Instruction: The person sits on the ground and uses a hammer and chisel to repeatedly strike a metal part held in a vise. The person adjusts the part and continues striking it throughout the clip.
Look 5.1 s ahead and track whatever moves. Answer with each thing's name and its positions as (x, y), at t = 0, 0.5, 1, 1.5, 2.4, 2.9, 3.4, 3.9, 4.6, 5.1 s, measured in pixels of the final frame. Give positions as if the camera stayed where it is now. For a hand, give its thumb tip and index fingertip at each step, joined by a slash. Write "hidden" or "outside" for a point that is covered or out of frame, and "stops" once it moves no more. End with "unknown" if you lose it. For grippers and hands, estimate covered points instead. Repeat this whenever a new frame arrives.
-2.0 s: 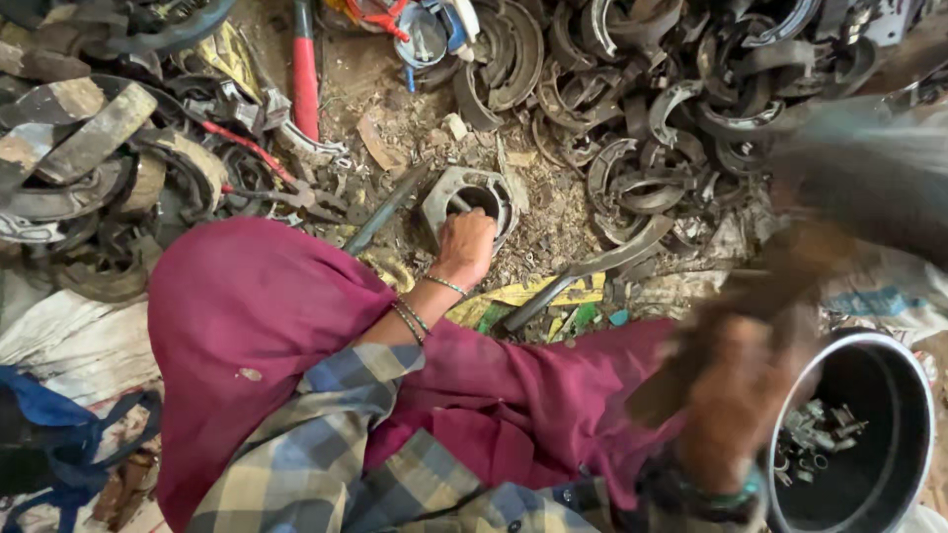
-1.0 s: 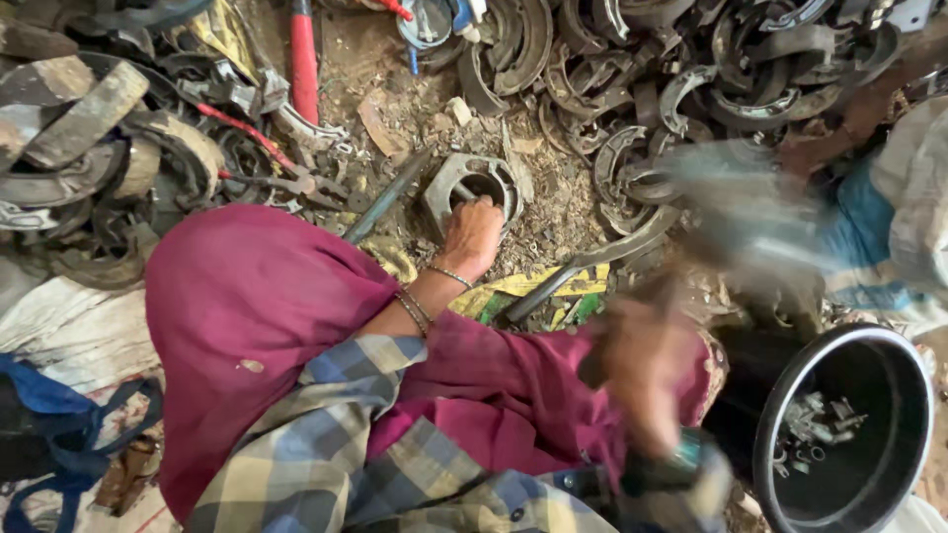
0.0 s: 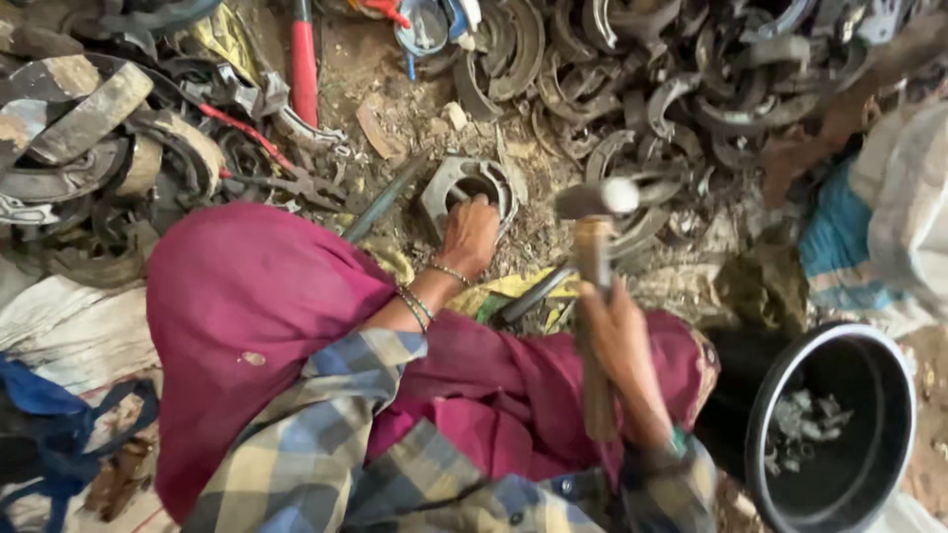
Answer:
wooden-handled hammer: (594, 266) (564, 278) (864, 351) (664, 262) (585, 267) (588, 274) (589, 273) (639, 258) (656, 241) (560, 287)
small dark metal part: (467, 197) (480, 197) (474, 203) (474, 198) (470, 197) (496, 180) (493, 197) (469, 196) (466, 194) (464, 208)
left hand: (486, 227)/(487, 228) (501, 217)/(500, 220) (491, 226)/(491, 229) (491, 221)/(491, 226) (490, 219)/(488, 222) (521, 182)/(493, 193) (509, 220)/(482, 209) (489, 233)/(486, 235) (490, 238)/(486, 234) (483, 231)/(483, 234)
right hand: (592, 297)/(585, 296) (559, 299)/(572, 292) (823, 313)/(827, 292) (656, 312)/(650, 316) (586, 265)/(571, 278) (595, 263)/(581, 275) (598, 263)/(584, 275) (600, 291)/(620, 274) (624, 287)/(639, 266) (540, 290)/(556, 280)

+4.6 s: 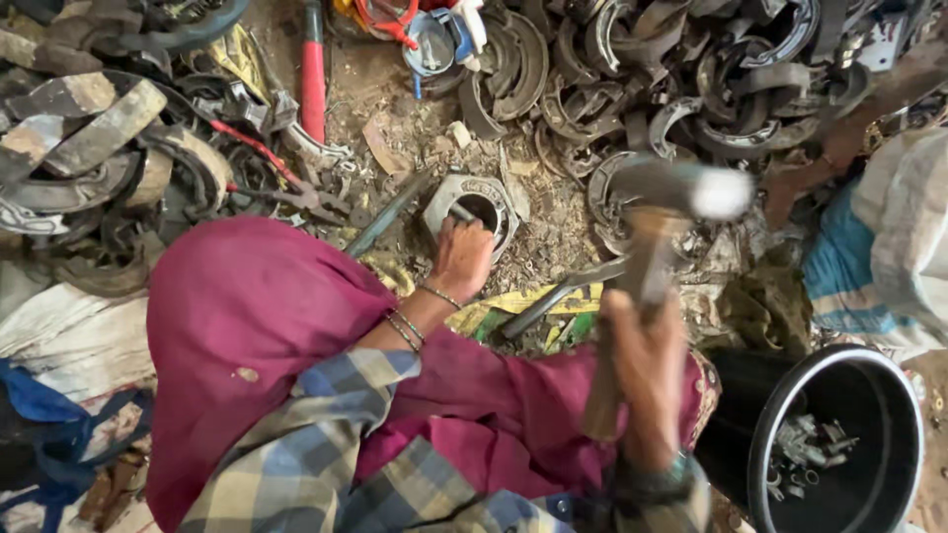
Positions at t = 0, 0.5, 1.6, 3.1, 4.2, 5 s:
wooden-handled hammer: (649, 264) (556, 308) (785, 276) (789, 273) (548, 282) (546, 303)
right hand: (618, 307)/(632, 288) (536, 310)/(553, 300) (697, 332)/(713, 303) (717, 324)/(723, 300) (540, 294)/(561, 280) (538, 320)/(557, 317)

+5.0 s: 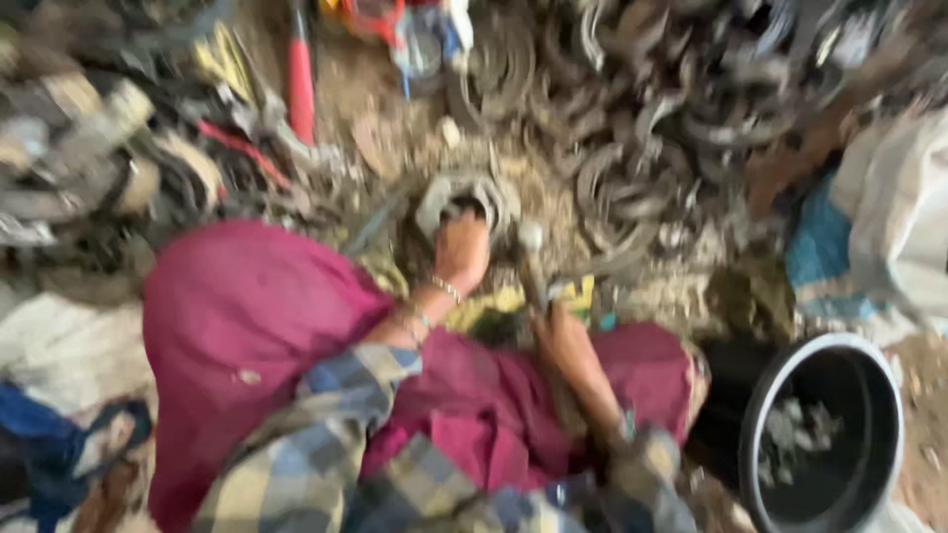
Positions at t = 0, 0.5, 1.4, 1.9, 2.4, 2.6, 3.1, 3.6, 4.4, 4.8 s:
wooden-handled hammer: (536, 293) (823, 311) (623, 292) (787, 278) (576, 280) (776, 255) (559, 267) (712, 291) (654, 278) (656, 268)
right hand: (529, 310)/(548, 307) (725, 335)/(745, 301) (555, 299)/(571, 292) (716, 321)/(733, 289) (574, 304)/(572, 298) (716, 305)/(719, 282) (550, 285)/(560, 279) (579, 291)/(591, 281) (584, 308)/(592, 302) (636, 307)/(634, 284)

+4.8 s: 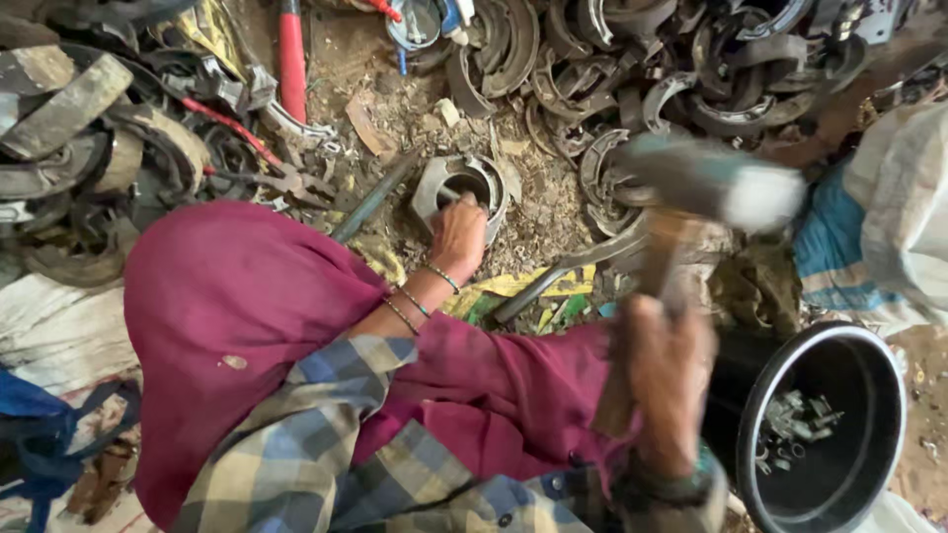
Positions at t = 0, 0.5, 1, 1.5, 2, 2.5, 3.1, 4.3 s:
wooden-handled hammer: (664, 264) (547, 290) (823, 340) (581, 281) (655, 295) (623, 282) (646, 303) (646, 303)
long curved machete blade: (578, 258) (578, 258) (578, 258) (578, 258) (578, 258) (578, 258) (597, 256) (636, 255)
small dark metal part: (455, 195) (460, 212) (460, 200) (447, 201) (455, 170) (457, 166) (451, 177) (423, 165)
left hand: (475, 211)/(474, 217) (471, 228)/(473, 242) (483, 229)/(483, 231) (461, 224)/(461, 231) (494, 212)/(455, 193) (475, 198)/(457, 170) (450, 189)/(457, 167) (426, 168)/(418, 159)
right hand: (642, 304)/(640, 280) (539, 298)/(556, 293) (650, 302)/(661, 278) (574, 287)/(564, 289) (656, 261)/(642, 262) (624, 255)/(630, 259) (534, 251)/(570, 243) (550, 279)/(565, 265)

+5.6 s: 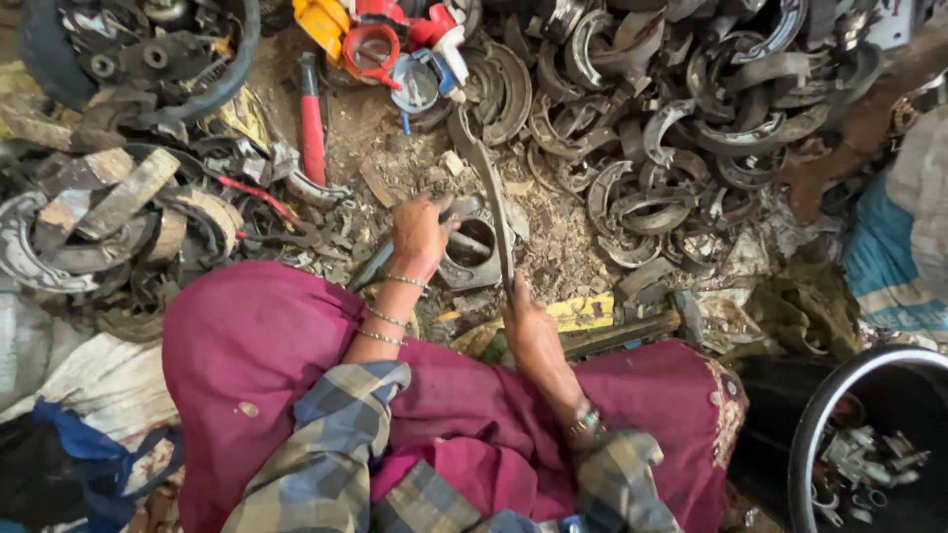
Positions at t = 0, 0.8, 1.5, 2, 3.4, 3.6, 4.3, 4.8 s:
long curved machete blade: (493, 200) (709, 168) (765, 258) (738, 198) (521, 239) (533, 234) (684, 164) (569, 180)
left hand: (453, 226)/(450, 201) (457, 220)/(446, 222) (447, 217)/(447, 221) (457, 217)/(452, 223) (458, 222)/(460, 226) (457, 219)/(458, 223) (460, 227)/(461, 230) (460, 227)/(462, 231)
right hand: (501, 302)/(519, 263) (593, 282)/(616, 258) (599, 288)/(619, 264) (593, 295)/(596, 282) (562, 273)/(570, 266) (547, 281)/(559, 274) (598, 284)/(609, 271) (551, 291)/(570, 283)

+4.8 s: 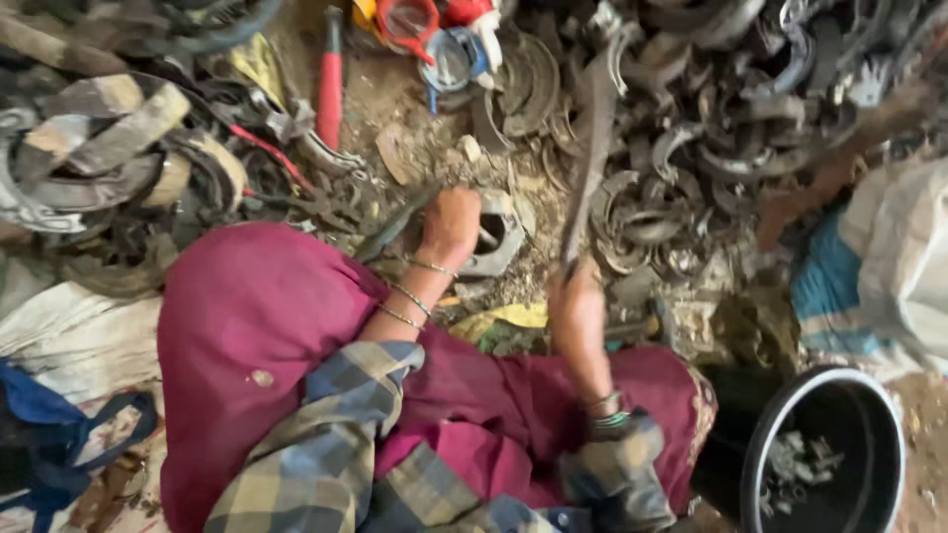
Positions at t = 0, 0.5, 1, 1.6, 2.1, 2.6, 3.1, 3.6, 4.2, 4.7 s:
long curved machete blade: (588, 178) (527, 223) (531, 229) (531, 233) (752, 276) (779, 290) (741, 196) (581, 180) (577, 178) (531, 223)
right hand: (555, 282)/(574, 276) (538, 273)/(549, 266) (549, 276)/(565, 267) (548, 266)/(564, 263) (600, 263)/(612, 254) (631, 275)/(638, 264) (615, 273)/(625, 264) (547, 281)/(562, 278) (542, 279)/(556, 272) (510, 299)/(529, 286)

